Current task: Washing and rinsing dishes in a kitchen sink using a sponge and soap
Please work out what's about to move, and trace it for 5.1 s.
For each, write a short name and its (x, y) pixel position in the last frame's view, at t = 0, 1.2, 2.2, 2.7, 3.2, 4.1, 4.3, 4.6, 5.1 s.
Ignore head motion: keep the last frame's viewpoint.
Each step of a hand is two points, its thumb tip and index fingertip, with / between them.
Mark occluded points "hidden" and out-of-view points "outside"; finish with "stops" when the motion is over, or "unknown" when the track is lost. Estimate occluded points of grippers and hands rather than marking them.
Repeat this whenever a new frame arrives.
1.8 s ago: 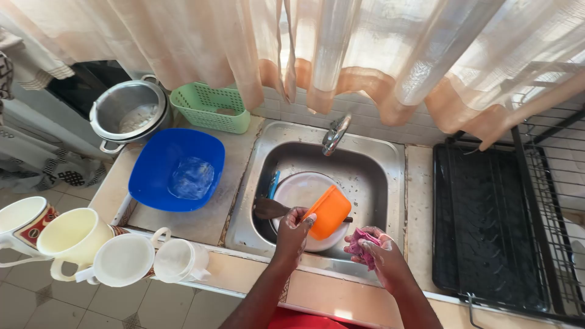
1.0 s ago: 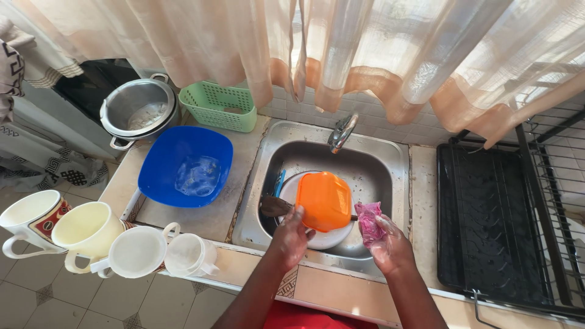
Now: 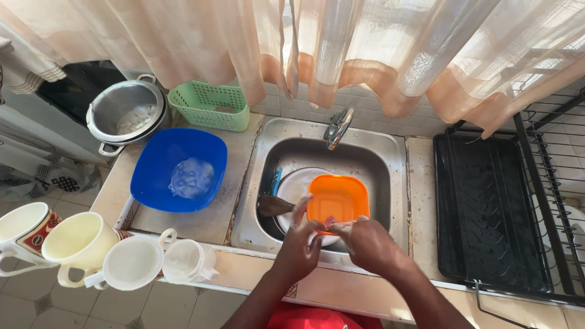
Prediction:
orange plastic container: (337, 202) (336, 207) (324, 221) stops
pink scrubbing sponge: (331, 223) (335, 204) (342, 177) (323, 135) (324, 148) (324, 157) (325, 159) (324, 158) (322, 155)
left hand: (320, 237)/(328, 231) (317, 226)/(308, 183) (311, 215)/(300, 197) (302, 157)/(297, 153) (266, 100)/(264, 105) (256, 99)/(248, 91) (256, 109)/(248, 99) (255, 124)/(249, 110) (258, 105)/(251, 87)
right hand: (350, 237)/(324, 225) (331, 220)/(328, 206) (338, 178)/(340, 168) (332, 122)/(324, 127) (325, 130)/(322, 142) (328, 153)/(331, 145) stops

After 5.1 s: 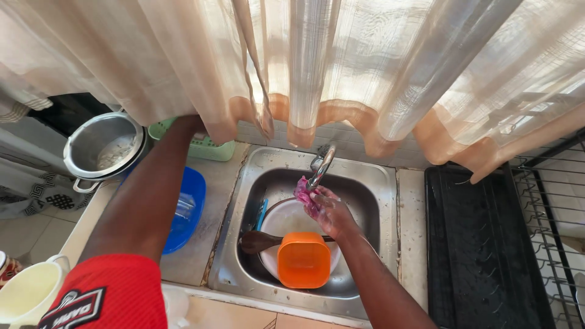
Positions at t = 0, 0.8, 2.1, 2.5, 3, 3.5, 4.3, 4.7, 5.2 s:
pink scrubbing sponge: (306, 196) (314, 207) (312, 201) (317, 202) (288, 212) (304, 211) (317, 196) stops
beige bar of soap: hidden (302, 194) hidden (291, 205) (266, 181) (240, 156) (197, 146) (195, 148) (194, 150)
left hand: (242, 141)/(235, 123) (309, 194)/(303, 180) (310, 201)/(310, 198) (284, 198)/(289, 193) (277, 197)/(283, 195) (242, 155)/(242, 155) (188, 117)/(195, 130) (187, 130)/(195, 125) (278, 177)/(279, 178)
right hand: (311, 195)/(317, 188) (309, 197)/(321, 202) (316, 194)/(309, 193) (333, 187)/(316, 180) (277, 214)/(284, 218) (313, 200)/(301, 192) (318, 176)/(319, 181) (307, 170)/(321, 178) (319, 173)/(317, 189)

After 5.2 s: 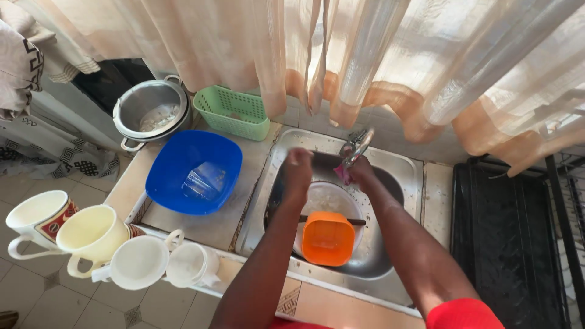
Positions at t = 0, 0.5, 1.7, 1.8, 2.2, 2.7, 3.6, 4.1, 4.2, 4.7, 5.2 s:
orange plastic container: (328, 239) (329, 240) (314, 205) (323, 205) (328, 216) (334, 217) (337, 216) (335, 217) (336, 219) (340, 218) (335, 219)
pink scrubbing sponge: (343, 173) (345, 199) (322, 215) (312, 231) (337, 221) (326, 231) (327, 218) (334, 210) (322, 224) (327, 210) (326, 210)
left hand: (310, 152)/(310, 153) (313, 237)/(305, 231) (297, 220)/(285, 196) (304, 215)/(294, 193) (308, 224)/(305, 196) (313, 224)/(310, 201) (311, 233)/(312, 199) (311, 240)/(312, 202) (309, 236)/(312, 201) (314, 238)/(315, 202) (312, 233)/(311, 202)
right hand: (346, 155)/(342, 170) (344, 193)/(346, 187) (322, 224)/(320, 218) (307, 234)/(307, 228) (331, 242)/(329, 236) (328, 240)/(325, 239) (318, 239)/(317, 218) (319, 238)/(323, 219) (319, 243)/(307, 231) (326, 236)/(321, 219) (317, 223)/(319, 217)

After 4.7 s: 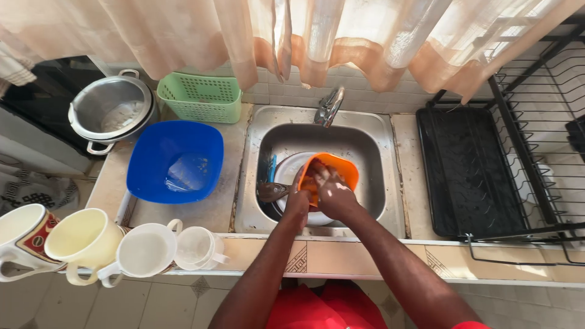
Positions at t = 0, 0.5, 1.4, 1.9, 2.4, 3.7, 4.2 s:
orange plastic container: (328, 179) (325, 179) (321, 175) (325, 174) (326, 174) (311, 181) (318, 183)
pink scrubbing sponge: (317, 169) (317, 169) (311, 194) (310, 180) (313, 190) (303, 198) (303, 189)
left hand: (311, 198)/(303, 166) (308, 193)/(301, 166) (297, 177)/(301, 172) (303, 169)/(311, 174) (304, 169)/(316, 176) (292, 170)/(303, 169) (295, 172)/(305, 174)
right hand: (321, 192)/(313, 179) (312, 181)/(311, 178) (321, 226)/(320, 219) (313, 222)/(308, 221) (316, 216)/(314, 212) (302, 229)/(303, 227) (303, 220)/(305, 217)

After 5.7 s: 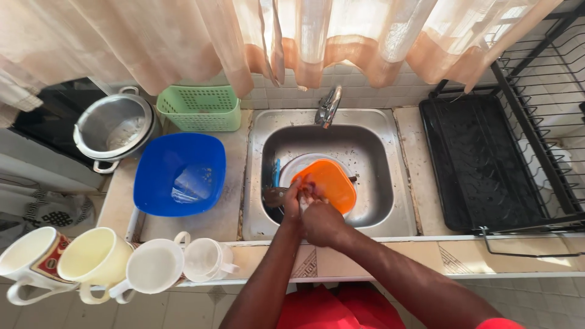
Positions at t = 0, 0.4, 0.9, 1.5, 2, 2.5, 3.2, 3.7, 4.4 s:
orange plastic container: (326, 186) (328, 176) (326, 185) (319, 179) (320, 182) (318, 179) (322, 180) (314, 178) (315, 179)
left hand: (299, 174)/(310, 177) (304, 171)/(316, 178) (295, 177)/(308, 177) (294, 168)/(309, 168) (297, 162)/(308, 177) (296, 174)/(307, 180) (298, 170)/(314, 168) (290, 169)/(310, 164) (290, 172)/(308, 168)
right hand: (304, 230)/(303, 205) (320, 220)/(319, 212) (311, 221)/(304, 199) (313, 230)/(313, 221) (302, 230)/(303, 221) (307, 227)/(304, 225) (306, 222)/(299, 193) (311, 219)/(312, 213) (310, 219)/(308, 203)

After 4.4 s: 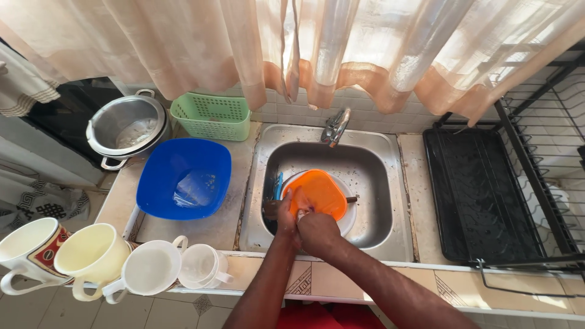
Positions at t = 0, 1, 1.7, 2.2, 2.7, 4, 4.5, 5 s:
orange plastic container: (316, 196) (317, 196) (323, 200) (318, 198) (320, 198) (327, 204) (326, 198) (323, 192)
pink scrubbing sponge: (306, 208) (305, 213) (309, 203) (308, 214) (307, 223) (325, 215) (308, 204) (306, 209)
left hand: (292, 186)/(310, 185) (290, 185)/(312, 186) (300, 191)/(317, 193) (294, 190)/(319, 190) (300, 188)/(317, 193) (308, 188)/(323, 191) (304, 186)/(320, 188) (297, 185)/(317, 188)
right hand: (307, 235)/(306, 219) (304, 248)/(301, 234) (313, 246)/(297, 209) (312, 239)/(308, 238) (310, 239)/(314, 238) (307, 244)/(310, 238) (302, 231)/(301, 211) (305, 226)/(300, 205)

